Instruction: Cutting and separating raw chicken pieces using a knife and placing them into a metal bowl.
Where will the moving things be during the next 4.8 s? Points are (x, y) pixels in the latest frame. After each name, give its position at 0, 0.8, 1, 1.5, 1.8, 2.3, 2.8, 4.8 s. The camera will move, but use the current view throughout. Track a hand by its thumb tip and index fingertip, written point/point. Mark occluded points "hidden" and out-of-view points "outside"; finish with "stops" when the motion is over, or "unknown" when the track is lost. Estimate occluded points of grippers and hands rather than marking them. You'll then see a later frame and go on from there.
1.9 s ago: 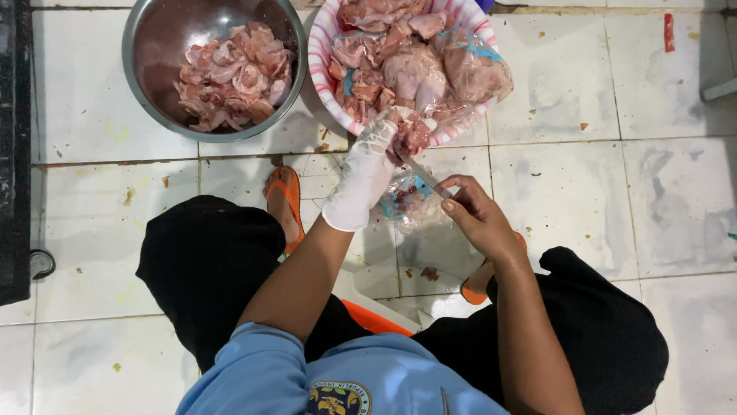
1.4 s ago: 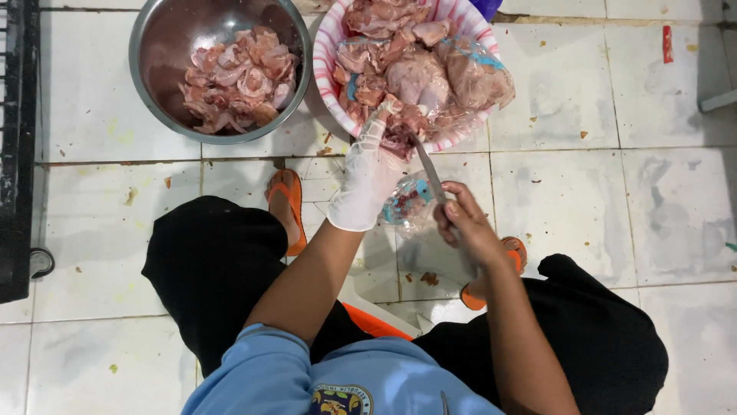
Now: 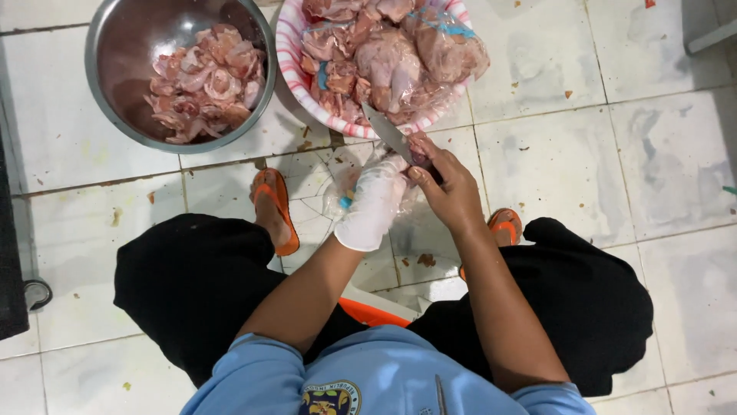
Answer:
kitchen knife: (403, 146) (412, 156) (412, 164) (388, 188) (389, 180) (412, 158) (421, 160) (436, 155)
reddish raw chicken piece: (417, 156) (367, 177) (363, 174) (379, 165) (387, 166) (388, 160) (398, 162) hidden
left hand: (407, 153)/(410, 160) (361, 173)/(367, 155) (355, 174)/(362, 155) (381, 169)/(376, 151) (393, 173)/(383, 148) (396, 166)/(383, 143) (390, 171)/(391, 146) (336, 98)/(339, 101)
right hand: (409, 170)/(416, 140) (412, 164)/(416, 155) (413, 166)/(412, 156) (393, 191)/(390, 167) (397, 187)/(393, 167) (416, 168)/(406, 156) (427, 158)/(418, 146) (433, 149)/(426, 141)

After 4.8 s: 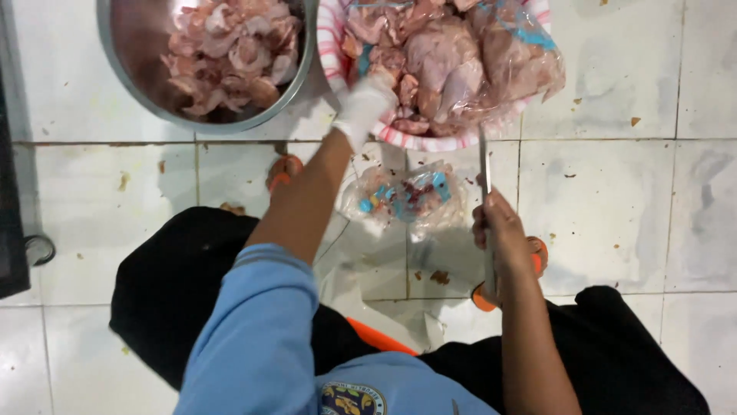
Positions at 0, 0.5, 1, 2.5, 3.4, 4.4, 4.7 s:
kitchen knife: (487, 202) (488, 187) (481, 193) (495, 229) (492, 229) (467, 233) (460, 228)
pink raw chicken piece: hidden (414, 122) (446, 178) (437, 208) (430, 240) (435, 248) (433, 255)
left hand: (375, 89)/(378, 92) (411, 126)/(406, 120) (439, 180)/(446, 146) (432, 190)/(445, 195) (443, 218)/(447, 211) (439, 231)/(440, 232) (447, 235)/(451, 234)
right hand: (487, 197)/(478, 180) (488, 191)/(480, 178) (492, 203)/(462, 193) (489, 254)/(479, 208) (508, 242)/(473, 218) (473, 247)/(469, 212) (471, 242)/(461, 211)

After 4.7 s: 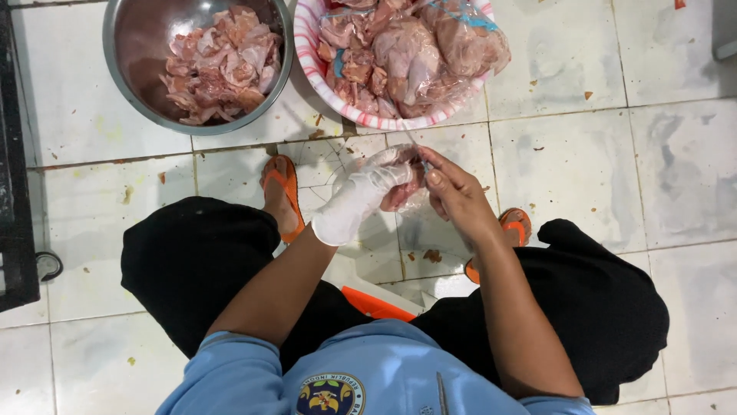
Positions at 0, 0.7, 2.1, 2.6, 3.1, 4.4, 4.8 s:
kitchen knife: (423, 161) (419, 157) (456, 136) (431, 158) (434, 157) (427, 134) (444, 145)
raw chicken piece with skin: hidden hidden hidden (379, 92) (378, 127) (401, 133) (396, 116)
left hand: (412, 167)/(415, 168) (411, 158)/(404, 167) (386, 118)/(384, 94) (371, 77)/(369, 75) (362, 112)/(362, 106) (391, 130)/(410, 128) (394, 145)/(391, 84)
right hand: (432, 169)/(422, 149) (422, 171)/(420, 146) (468, 153)/(463, 143) (434, 165)/(432, 149) (439, 169)/(433, 144) (437, 150)/(420, 134) (449, 152)/(443, 108)

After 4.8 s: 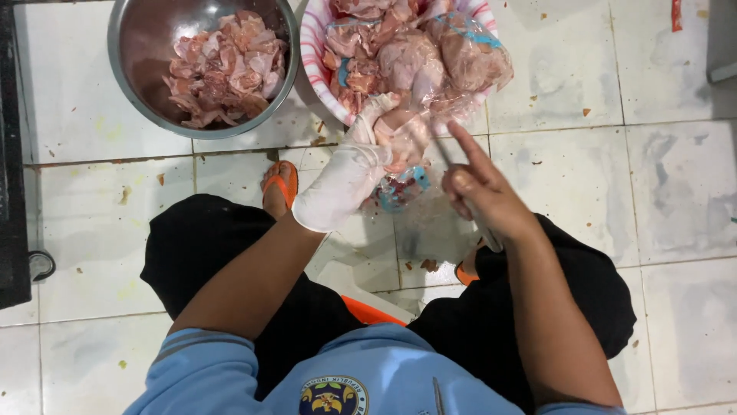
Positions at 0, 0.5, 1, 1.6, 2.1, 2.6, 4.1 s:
kitchen knife: (450, 167) (432, 162) (435, 151) (425, 149) (428, 161) (431, 169) (435, 171)
raw chicken piece with skin: (403, 136) (408, 147) (409, 145) (410, 156) (422, 189) (382, 167) (403, 158)
left hand: (401, 164)/(400, 105) (404, 149)/(402, 119) (406, 145)/(400, 133) (432, 160)/(422, 167) (413, 155)/(421, 165) (377, 183)/(387, 150) (409, 165)/(404, 130)
right hand: (455, 175)/(450, 130) (441, 167)/(430, 137) (442, 169)/(439, 135) (430, 169)/(431, 138) (452, 137)/(444, 127) (434, 167)/(428, 164) (437, 175)/(435, 137)

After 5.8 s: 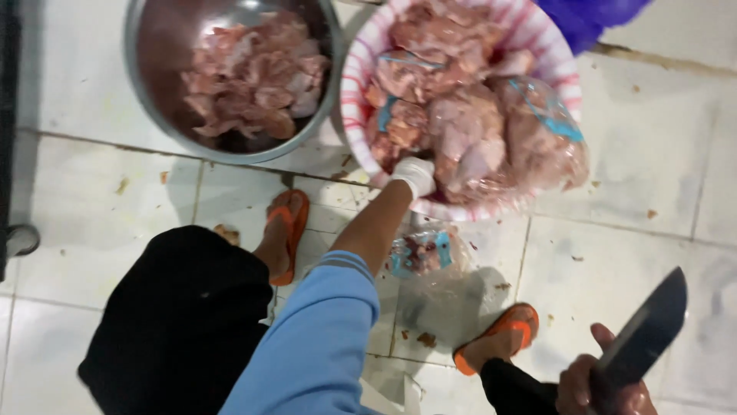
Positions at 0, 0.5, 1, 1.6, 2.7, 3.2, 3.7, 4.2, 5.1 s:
kitchen knife: (628, 352) (568, 333) (620, 377) (690, 403) (537, 356) (505, 375) (502, 333) (582, 382) (534, 343)
raw chicken wing: hidden (429, 163) (390, 236) (410, 242) (437, 263) (443, 255) (485, 301) (504, 338) (493, 302)
left hand: (436, 178)/(435, 168) (439, 174)/(433, 149) (385, 194)/(386, 186) (404, 235)/(393, 212) (448, 266)/(438, 247) (446, 276)/(417, 223) (464, 292)/(453, 243) (477, 317)/(464, 289) (463, 306)/(464, 258)
right hand: (636, 393)/(599, 324) (567, 355)/(548, 296) (645, 405)/(596, 328) outside/(653, 358) (540, 375)/(534, 321) (523, 411)/(533, 325) (526, 373)/(489, 327) (613, 389)/(532, 405) (546, 369)/(516, 348)

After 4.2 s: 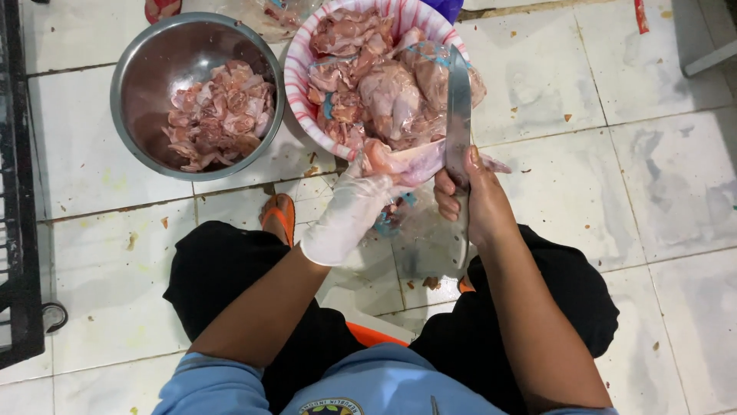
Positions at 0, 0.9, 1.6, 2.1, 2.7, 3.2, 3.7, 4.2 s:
kitchen knife: (458, 150) (434, 153) (461, 153) (426, 168) (507, 164) (509, 178) (500, 172) (500, 184)
raw chicken wing: (417, 161) (410, 153) (413, 166) (399, 169) (239, 92) hidden hidden hidden
left hand: (404, 167)/(390, 154) (401, 177)/(390, 144) (408, 184)/(407, 146) (399, 181)/(392, 143) (262, 97)/(250, 94) (382, 157)/(358, 134) (355, 143)/(356, 142) (384, 143)/(368, 120)
right hand: (472, 140)/(444, 188) (444, 161)/(430, 168) (468, 147)/(446, 148) (441, 178)/(426, 165) (513, 168)/(489, 146) (509, 180)/(497, 168) (503, 179)/(485, 164) (503, 191)/(491, 168)

